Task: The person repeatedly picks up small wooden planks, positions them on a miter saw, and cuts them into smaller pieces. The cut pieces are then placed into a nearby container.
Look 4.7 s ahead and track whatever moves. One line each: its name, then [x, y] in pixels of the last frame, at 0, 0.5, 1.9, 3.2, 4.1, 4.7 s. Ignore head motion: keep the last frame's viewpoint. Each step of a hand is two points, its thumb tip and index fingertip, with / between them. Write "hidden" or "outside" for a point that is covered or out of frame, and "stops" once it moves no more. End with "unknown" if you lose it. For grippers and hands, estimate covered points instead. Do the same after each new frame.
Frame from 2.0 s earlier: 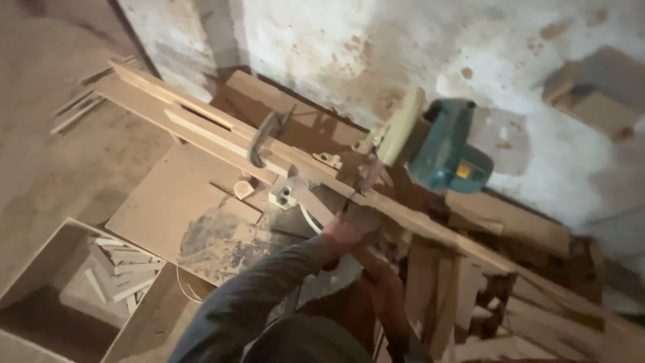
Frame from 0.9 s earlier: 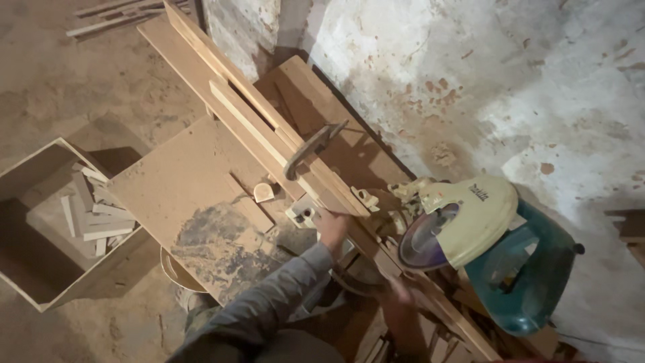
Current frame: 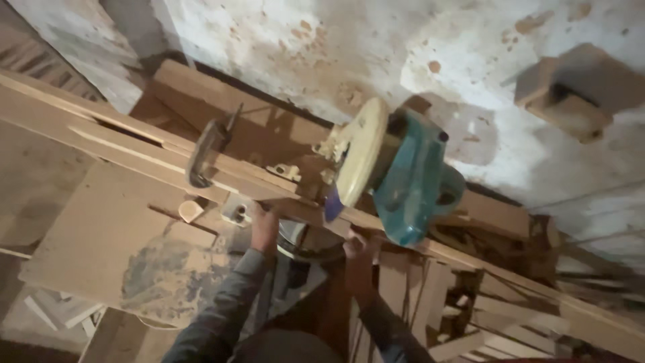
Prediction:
teal and cream miter saw head: [398, 171] [398, 171] [393, 189] [386, 172] stops
bundle of wooden planks: [302, 217] [299, 215] [281, 210] [283, 204] [198, 315] outside
bunch of short wood offcuts: hidden hidden hidden [329, 224] [314, 234] [123, 342]
left hand: [279, 204]/[272, 188] [273, 205]/[262, 192] [276, 207]/[286, 190] [253, 184]/[208, 178] [171, 347]/[175, 334] outside
right hand: [344, 242]/[348, 230] [337, 234]/[345, 223] [475, 181]/[438, 191] [387, 229]/[388, 223] [315, 237]/[328, 219] outside/[152, 361]

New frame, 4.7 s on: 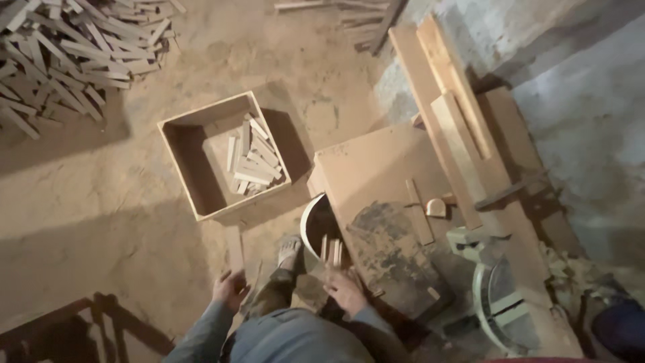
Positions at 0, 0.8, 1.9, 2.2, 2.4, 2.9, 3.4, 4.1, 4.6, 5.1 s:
left hand: [244, 263]/[239, 260] [332, 267]/[328, 264] outside outside outside outside outside outside outside outside
right hand: [324, 286]/[317, 276] outside outside outside outside outside outside outside outside outside

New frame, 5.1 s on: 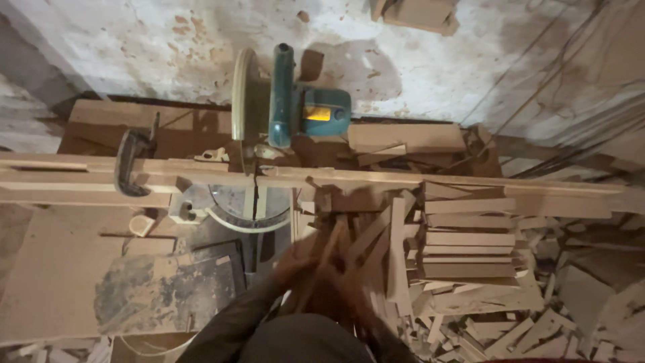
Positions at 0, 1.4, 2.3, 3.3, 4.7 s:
bundle of wooden planks: [324, 264] [296, 255] [282, 255] [289, 256] [272, 251]
left hand: [319, 258]/[320, 240] [312, 284]/[299, 229] [293, 283]/[287, 242] [300, 273]/[298, 241] [286, 263]/[285, 243]
right hand: [326, 264]/[326, 254] [290, 280]/[299, 246] [281, 280]/[288, 254] [278, 265]/[285, 247] [352, 246]/[367, 236]

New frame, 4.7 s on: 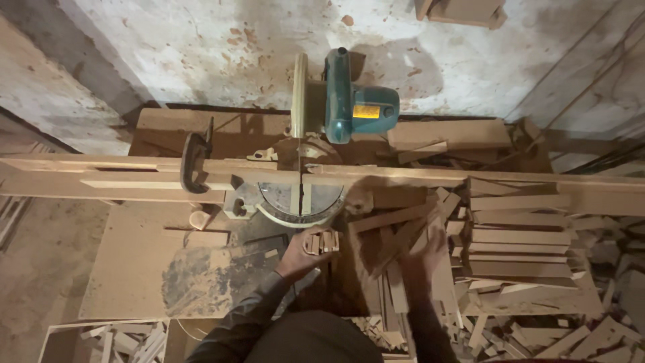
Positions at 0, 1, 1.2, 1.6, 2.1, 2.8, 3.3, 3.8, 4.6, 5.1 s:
bundle of wooden planks: [321, 244] [320, 272] [318, 278] [336, 286] [293, 203] [302, 183] [306, 181] [301, 183] [297, 182] [284, 182]
left hand: [335, 255]/[333, 236] [323, 284]/[328, 263] [324, 296]/[326, 274] [335, 311]/[334, 280] [336, 223]/[334, 209] [269, 172]/[265, 170] [254, 172]/[245, 184] [264, 173]/[248, 178] [263, 175]/[253, 177] [258, 180]/[232, 182]
right hand: [396, 241]/[410, 231] [299, 300]/[297, 276] [300, 297]/[299, 271] [328, 310]/[321, 283] [338, 230]/[337, 222] [340, 190]/[345, 181] [346, 189]/[350, 186] [343, 196]/[337, 191] [329, 193]/[336, 181] [327, 189]/[337, 186]

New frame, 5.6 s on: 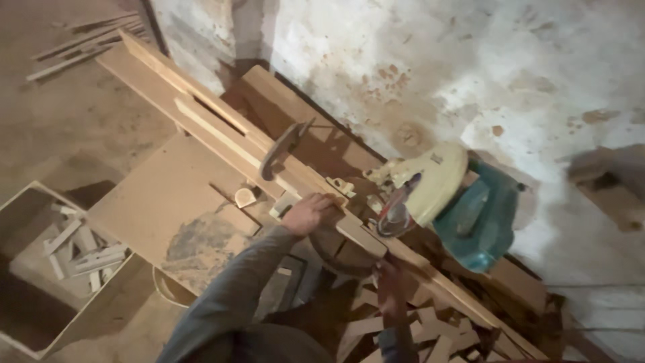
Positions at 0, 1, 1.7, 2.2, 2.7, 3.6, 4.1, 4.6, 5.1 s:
teal and cream miter saw head: [459, 202] [452, 210] [396, 246] [413, 235] [437, 201] stops
bundle of wooden planks: [341, 222] [343, 225] [337, 219] [331, 215] [327, 210] [234, 288] [15, 291] [12, 250] hidden
bunch of short wood offcuts: hidden hidden hidden hidden [372, 245] [365, 252] [237, 315] [168, 297] hidden
left hand: [326, 218]/[340, 207] [323, 220]/[326, 214] [325, 219]/[329, 213] [321, 218]/[324, 193] [316, 187]/[283, 175] [202, 314]/[207, 301] [19, 306]/outside [96, 362]/outside [188, 334]/[188, 332]
right hand: [382, 255]/[379, 250] [518, 187]/[493, 193] [410, 286]/[419, 272] [439, 258]/[460, 245] [409, 253]/[410, 248] [350, 248]/[367, 236] [239, 308]/[247, 292] [168, 332]/[181, 321] outside/[324, 362]

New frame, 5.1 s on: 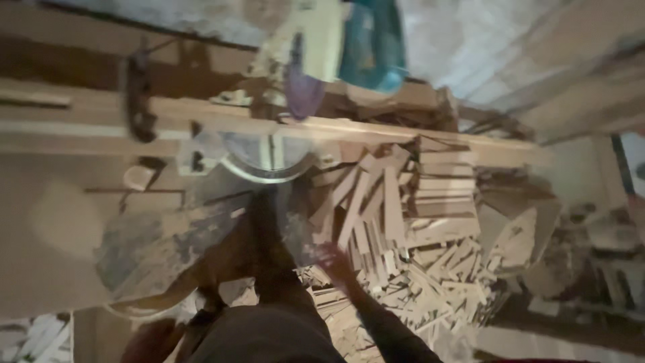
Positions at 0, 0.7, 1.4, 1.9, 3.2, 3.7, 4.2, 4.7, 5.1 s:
bundle of wooden planks: [368, 202] [375, 193] [373, 184] [371, 188] [388, 177] [375, 184] [365, 174] [354, 176] [354, 174]
left hand: [192, 316]/[190, 316] [365, 211]/[351, 179] [372, 196]/[361, 180] [370, 206]/[357, 174] [384, 205]/[385, 192] [383, 200]/[382, 178] [368, 195]/[368, 185] [365, 190]/[356, 160] [357, 186]/[356, 173]
right hand: [309, 261]/[318, 246] [369, 214]/[397, 196] [370, 206]/[389, 188] [369, 208]/[386, 190] [388, 197]/[384, 193] [372, 188]/[369, 187] [378, 182]/[380, 174] [359, 181]/[356, 174] [368, 180]/[369, 170]

